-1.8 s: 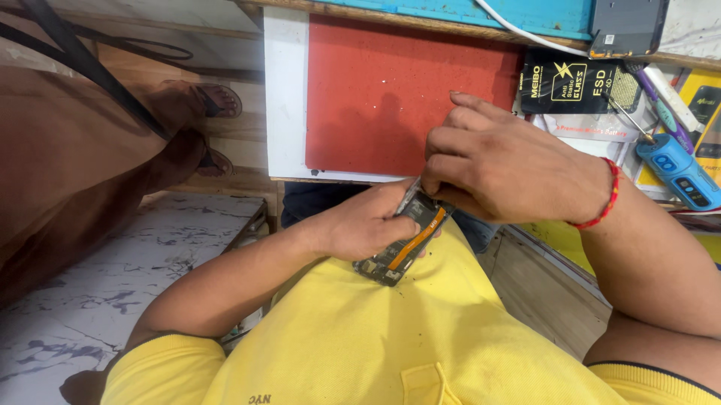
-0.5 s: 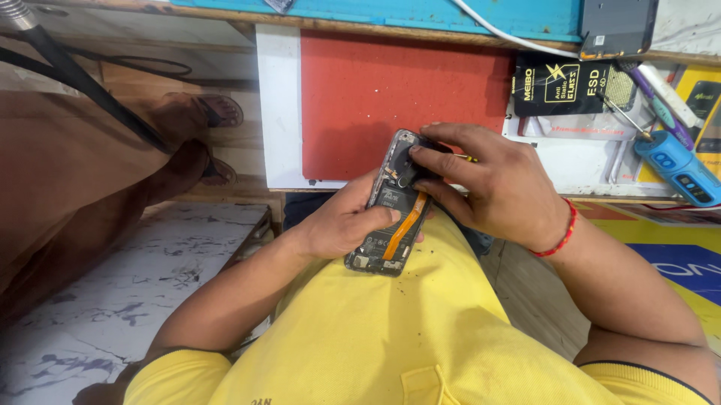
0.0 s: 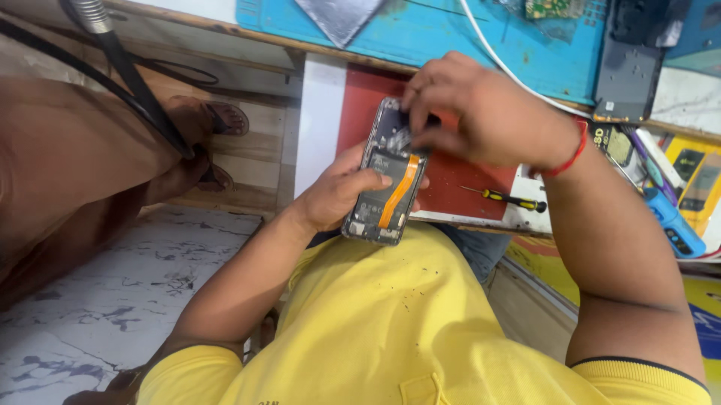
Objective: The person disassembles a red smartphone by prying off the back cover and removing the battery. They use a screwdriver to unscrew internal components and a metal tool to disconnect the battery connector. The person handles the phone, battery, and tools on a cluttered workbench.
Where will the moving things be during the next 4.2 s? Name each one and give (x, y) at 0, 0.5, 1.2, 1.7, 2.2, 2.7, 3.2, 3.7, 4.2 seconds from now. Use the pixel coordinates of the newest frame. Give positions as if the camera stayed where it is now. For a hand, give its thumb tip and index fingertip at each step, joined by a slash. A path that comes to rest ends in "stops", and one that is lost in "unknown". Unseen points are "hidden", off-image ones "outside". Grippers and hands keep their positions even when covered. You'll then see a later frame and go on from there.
opened smartphone with orange flex cable: (388, 174) (380, 156) (384, 167) (383, 167) (392, 170) (397, 170) (397, 168) (405, 170) (403, 171)
yellow and black screwdriver: (507, 199) (507, 199) hidden hidden hidden (506, 181) (500, 154) (497, 146) (492, 140)
black motherboard cover plate: (397, 124) (388, 112) (389, 123) (388, 123) (402, 134) (406, 135) (408, 131) (417, 133) (419, 136)
left hand: (383, 180)/(411, 154) (375, 165)/(402, 139) (389, 172)/(402, 150) (388, 172)/(404, 154) (382, 173)/(410, 151) (395, 172)/(414, 151) (370, 137)/(420, 149) (388, 146)/(421, 147) (410, 171)/(420, 154)
right hand: (419, 149)/(421, 129) outside (405, 158)/(402, 104) (408, 150)/(407, 101) (456, 177)/(474, 141) (492, 190)/(489, 170) (492, 165)/(496, 149) (488, 163)/(494, 157) (482, 165)/(487, 131)

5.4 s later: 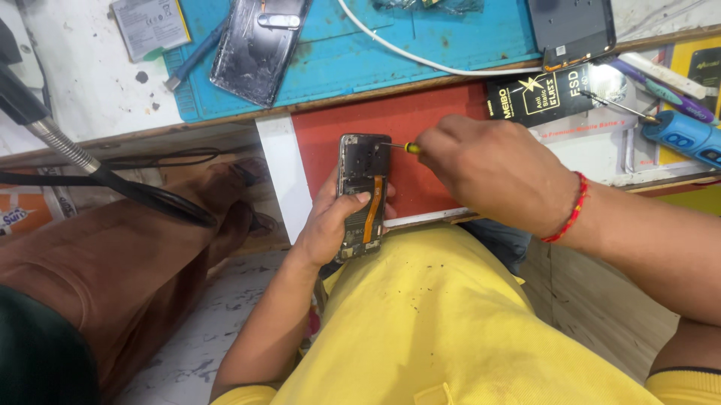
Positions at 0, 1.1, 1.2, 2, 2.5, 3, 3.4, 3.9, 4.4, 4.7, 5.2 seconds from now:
opened smartphone with orange flex cable: (363, 195) (358, 198) (357, 196) (346, 192) (330, 183) (330, 181) (350, 198) (377, 205) (364, 201) (353, 190) (357, 188)
yellow and black screwdriver: (419, 149) hidden hidden hidden (445, 148) stops
black motherboard cover plate: (365, 156) (360, 158) (361, 157) (333, 62) hidden hidden hidden hidden hidden hidden hidden
left hand: (363, 195)/(377, 165) (352, 202)/(374, 167) (352, 200)/(372, 169) (330, 205)/(362, 165) (269, 166)/(341, 152) (267, 166)/(335, 151) (297, 187)/(360, 174) (331, 194)/(391, 181) (309, 189)/(383, 179) (293, 184)/(365, 158) (299, 180)/(372, 158)
right hand: (431, 168)/(432, 143) (385, 181)/(375, 140) (384, 183)/(374, 143) (359, 63)/(349, 47) unknown

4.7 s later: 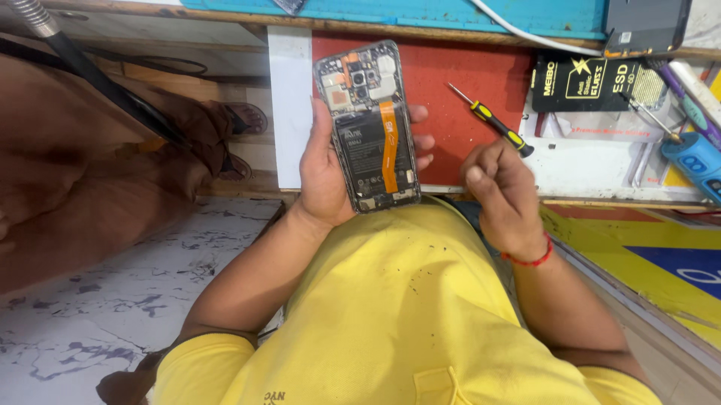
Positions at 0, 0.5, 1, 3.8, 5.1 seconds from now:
opened smartphone with orange flex cable: (371, 127) (376, 125) (378, 123) (397, 130) (397, 130)
yellow and black screwdriver: (492, 120) (492, 120) (491, 114) (486, 152) (486, 152)
left hand: (309, 99)/(399, 89) (318, 95)/(407, 91) (325, 98)/(403, 82) (358, 167)/(360, 160) outside
right hand: (471, 172)/(485, 179) (434, 190)/(450, 199) (496, 148)/(511, 121) outside (534, 111)/(523, 85)

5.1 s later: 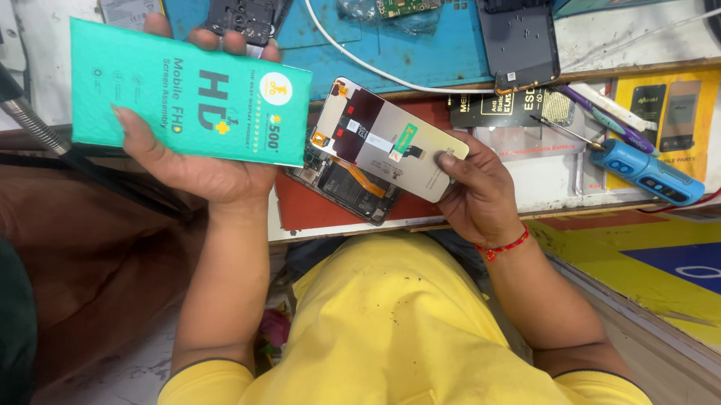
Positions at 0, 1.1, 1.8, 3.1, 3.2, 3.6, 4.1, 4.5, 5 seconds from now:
opened smartphone with orange flex cable: (347, 186) (347, 186) (347, 186) (347, 186) (347, 186) (337, 176) (335, 171) (339, 166) (335, 163)
yellow and black screwdriver: (425, 195) (425, 195) (425, 195) (425, 195) (425, 195) (427, 182) (450, 178) (458, 186) (418, 199)
teal HD+ screen pouch: (189, 94) (269, 129) (278, 133) hidden hidden hidden hidden hidden hidden
replacement phone screen: (389, 139) (394, 158) hidden hidden hidden hidden hidden hidden hidden
left hand: (123, 116)/(172, 40) (179, 103)/(251, 90) (212, 107)/(294, 88) (309, 210)/(288, 193) (328, 215)/(300, 186) (373, 236)/(356, 215) (376, 219)/(360, 203) (378, 217)/(359, 202) (360, 228)/(350, 225)
right hand: (447, 158)/(435, 137) (430, 156)/(411, 130) (378, 166)/(375, 143) unknown

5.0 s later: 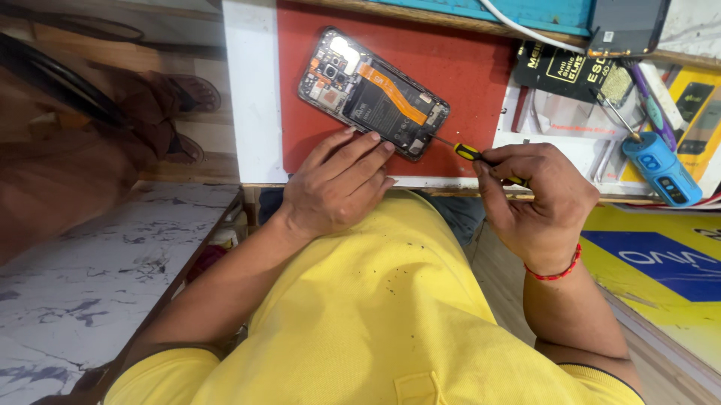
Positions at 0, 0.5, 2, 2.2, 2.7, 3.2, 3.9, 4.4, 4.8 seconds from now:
opened smartphone with orange flex cable: (374, 94) (372, 94) (346, 94) (346, 93) (346, 95) (343, 95) (346, 102) (337, 95) (350, 105)
yellow and black screwdriver: (480, 159) (488, 151) (493, 133) stops
left hand: (389, 180)/(377, 174) (390, 180)/(378, 176) (347, 127)/(300, 74) (349, 127)/(300, 72) (347, 127)/(299, 73) (347, 127)/(298, 74) (345, 124)/(298, 73) (337, 125)/(295, 76) (312, 136)/(284, 87)
right hand: (484, 161)/(500, 170) (493, 151)/(510, 164) (382, 68)/(361, 67) (385, 66)/(367, 67) (371, 62)/(353, 57) (378, 67)/(359, 70) (354, 52)/(355, 56) (389, 134)/(403, 73) (388, 150)/(414, 80)

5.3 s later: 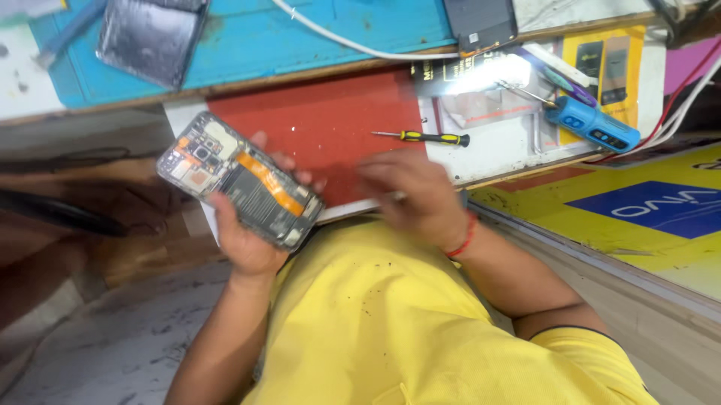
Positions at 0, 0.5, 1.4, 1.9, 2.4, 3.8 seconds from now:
opened smartphone with orange flex cable: (240, 181) (231, 184) (192, 192) (196, 190) (206, 182) (265, 181)
left hand: (207, 194)/(264, 138) (173, 197)/(252, 134) (139, 210)/(235, 152) (150, 206)/(232, 148) (164, 204)/(240, 147) (191, 190)/(292, 140)
right hand: (369, 191)/(365, 169) (382, 74)/(404, 93) outside outside outside (403, 208)/(415, 197)

